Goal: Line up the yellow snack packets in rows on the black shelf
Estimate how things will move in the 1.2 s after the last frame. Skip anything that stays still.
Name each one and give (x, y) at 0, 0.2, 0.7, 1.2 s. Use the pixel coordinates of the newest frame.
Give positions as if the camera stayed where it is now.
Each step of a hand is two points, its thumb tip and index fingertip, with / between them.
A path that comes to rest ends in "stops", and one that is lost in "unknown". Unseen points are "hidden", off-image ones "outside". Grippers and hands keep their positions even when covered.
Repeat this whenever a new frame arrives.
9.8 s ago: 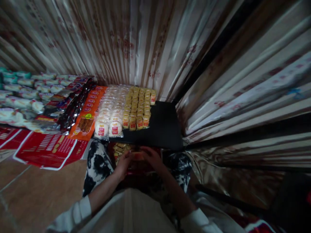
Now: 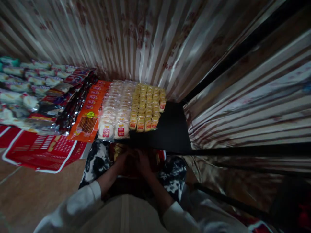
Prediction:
yellow snack packet bunch: (132, 153) (132, 157) (133, 157) (143, 153)
left hand: (132, 151)/(132, 151) (130, 155)/(130, 153) (129, 158)/(129, 151) (138, 158)/(139, 144)
right hand: (138, 158)/(134, 150) (139, 162)/(136, 150) (141, 160)/(142, 150) (150, 162)/(147, 157)

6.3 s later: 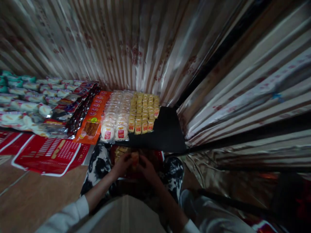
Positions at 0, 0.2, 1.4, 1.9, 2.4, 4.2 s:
yellow snack packet bunch: (135, 159) (143, 152) (158, 116) stops
right hand: (137, 164)/(136, 156) (145, 157)/(144, 150) (159, 119)/(159, 115) unknown

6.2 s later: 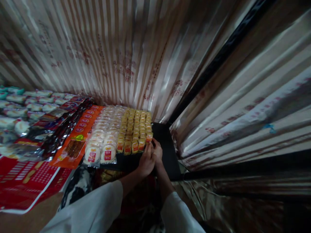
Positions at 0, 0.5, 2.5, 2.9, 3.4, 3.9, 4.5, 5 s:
yellow snack packet: hidden hidden hidden hidden (136, 170) (154, 151) (150, 144) (148, 144)
left hand: (153, 154)/(151, 144) (153, 152)/(152, 143) (107, 191)/(109, 187) (114, 194)/(120, 189) (125, 179)/(128, 167) (149, 173)/(153, 162) (151, 160)/(153, 150) (151, 159)/(152, 149)
right hand: (150, 143)/(151, 139) (149, 144)/(149, 139) (107, 197)/(104, 191) (119, 196)/(116, 183) (139, 179)/(139, 172) (155, 155)/(156, 152) (151, 147)/(152, 144) (150, 148)/(150, 143)

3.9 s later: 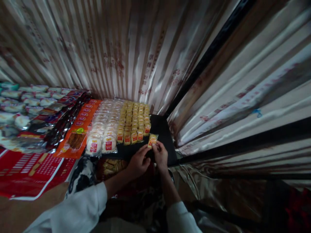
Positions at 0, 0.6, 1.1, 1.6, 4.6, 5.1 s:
yellow snack packet: (153, 140) (149, 134) stops
left hand: (148, 159)/(152, 149) (150, 148)/(151, 139) stops
right hand: (153, 144)/(154, 141) (150, 136)/(151, 134) (149, 138)/(148, 133) (150, 139)/(149, 133) (121, 181)/(121, 181) unknown

